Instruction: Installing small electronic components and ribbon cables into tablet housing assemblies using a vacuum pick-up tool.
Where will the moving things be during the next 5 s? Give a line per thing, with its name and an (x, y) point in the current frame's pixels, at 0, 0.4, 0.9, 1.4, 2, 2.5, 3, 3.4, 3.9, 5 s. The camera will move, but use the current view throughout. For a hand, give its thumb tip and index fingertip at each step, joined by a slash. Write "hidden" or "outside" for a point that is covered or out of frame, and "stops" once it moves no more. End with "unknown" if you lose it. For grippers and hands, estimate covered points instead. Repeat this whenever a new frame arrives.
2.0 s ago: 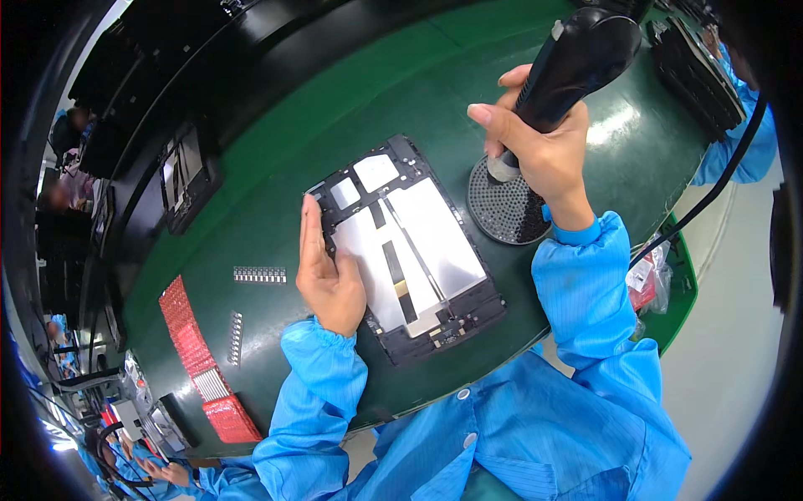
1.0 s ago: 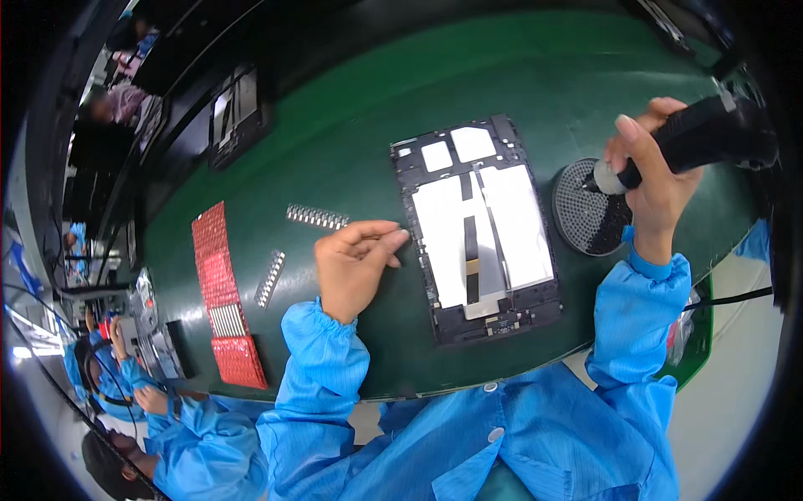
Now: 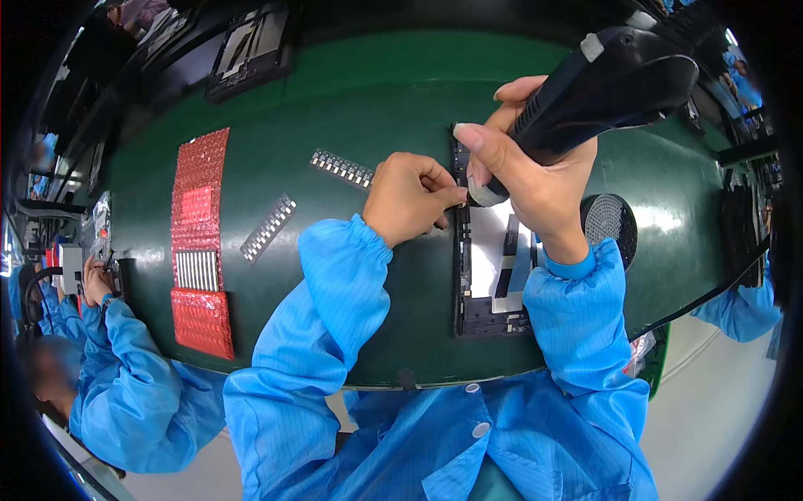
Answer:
black electric screwdriver: (583, 103) (570, 103) (565, 114) (579, 123) (709, 211) (697, 199) (696, 198) (718, 212) (575, 70) (554, 98)
strip of small components: (343, 168) (343, 168) (343, 168) (343, 168) (345, 181) (359, 198) (359, 208) (373, 197) (383, 212) (374, 216)
left hand: (461, 194)/(450, 197) (458, 194)/(452, 197) (455, 196)/(453, 198) (462, 195)/(456, 195) (311, 194)/(304, 178) (325, 212)/(325, 189) (329, 222)/(323, 200) (332, 212)/(332, 193) (341, 235)/(331, 207) (333, 229)/(324, 221)
right hand: (464, 133)/(491, 112) (454, 134)/(483, 107) (442, 156)/(473, 110) (461, 151)/(496, 103) (659, 188)/(675, 179) (645, 179)/(659, 176) (641, 179)/(657, 176) (665, 185)/(688, 167) (455, 116)/(479, 74) (430, 145)/(458, 108)

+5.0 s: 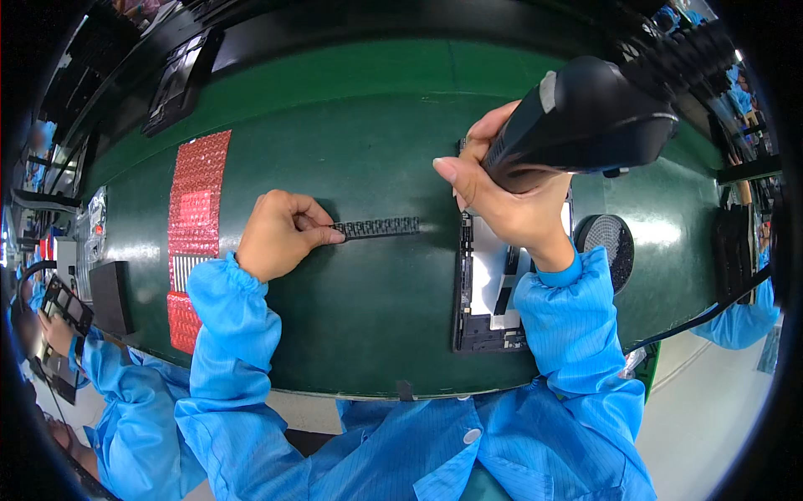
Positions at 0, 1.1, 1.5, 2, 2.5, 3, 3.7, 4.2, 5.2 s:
black electric screwdriver: (571, 128) (647, 151) (671, 250) (642, 251) (650, 249) (650, 251) (577, 219) (581, 208) (703, 223)
black tablet housing with silver panel: (508, 253) (508, 253) (513, 204) (402, 31) (280, 47) stops
black tablet housing with silver panel: (642, 80) (642, 80) (642, 80) (642, 80) (642, 80) (642, 80) (633, 85) (601, 55) (516, 232)
left hand: (335, 240)/(326, 232) (419, 331)/(440, 320) (499, 318)/(511, 294) (425, 83)/(420, 67) outside/(613, 469) (544, 460)/(614, 396) (595, 111)/(594, 75) (550, 60)/(565, 40) (472, 344)/(497, 322)
right hand: (443, 166)/(474, 132) (536, 156)/(565, 127) (613, 230)/(643, 210) (574, 246)/(604, 221) (590, 239)/(622, 218) (582, 243)/(610, 220) (569, 261)/(576, 223) (572, 248)/(576, 214) (663, 198)/(673, 198)

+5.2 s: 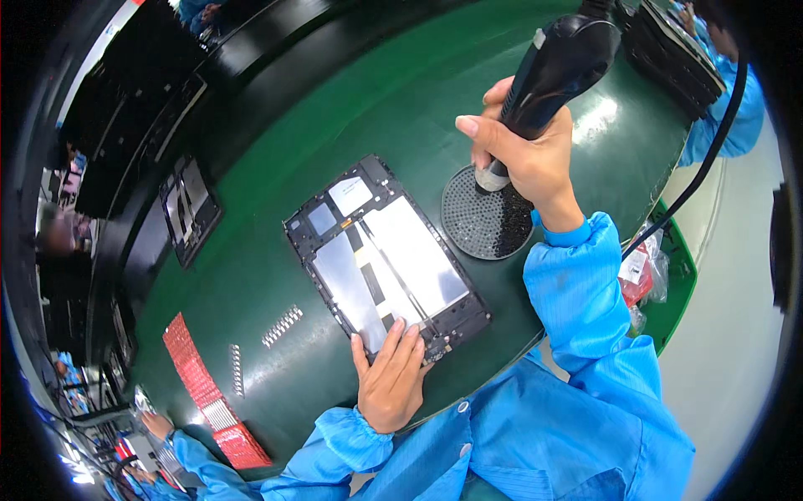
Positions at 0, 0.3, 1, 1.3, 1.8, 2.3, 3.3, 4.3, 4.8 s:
black electric screwdriver: (548, 88) (540, 85) (556, 113) (433, 148) (271, 191) (259, 198) (548, 96) (527, 91) (253, 197)
left hand: (421, 369)/(418, 345) (411, 368)/(423, 359) (337, 313)/(332, 306) (327, 276)/(324, 272) (334, 270)/(328, 271) (332, 268)/(331, 269) (333, 280)/(331, 284) (324, 277)/(326, 277) (327, 269)/(331, 272)
right hand: (463, 121)/(486, 102) (455, 121)/(478, 99) (474, 127)/(495, 87) (353, 200)/(366, 137) (246, 266)/(240, 231) (244, 269)/(241, 235) (478, 108)/(501, 80) (439, 119)/(461, 79) (245, 270)/(230, 229)

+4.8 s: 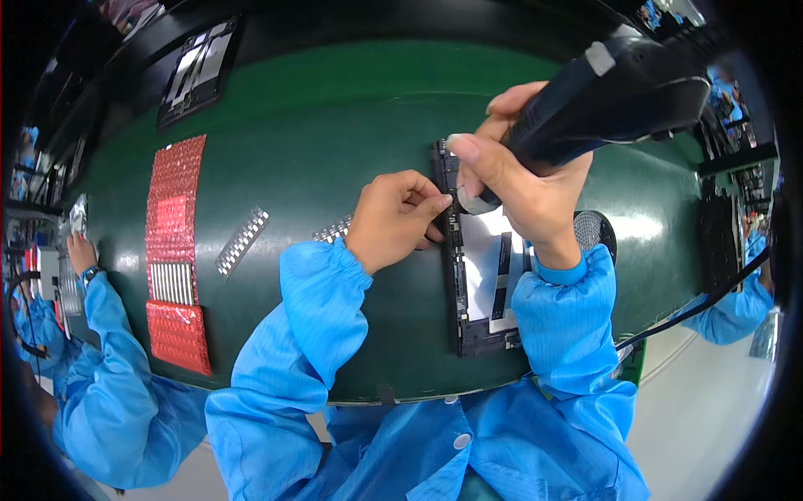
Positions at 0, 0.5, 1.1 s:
black electric screwdriver: (580, 115) (570, 115) (623, 157)
left hand: (446, 201)/(439, 206) (452, 199)/(443, 206) (464, 248)/(459, 236)
right hand: (456, 145)/(491, 99) (454, 147)/(480, 111) (512, 148)/(554, 110)

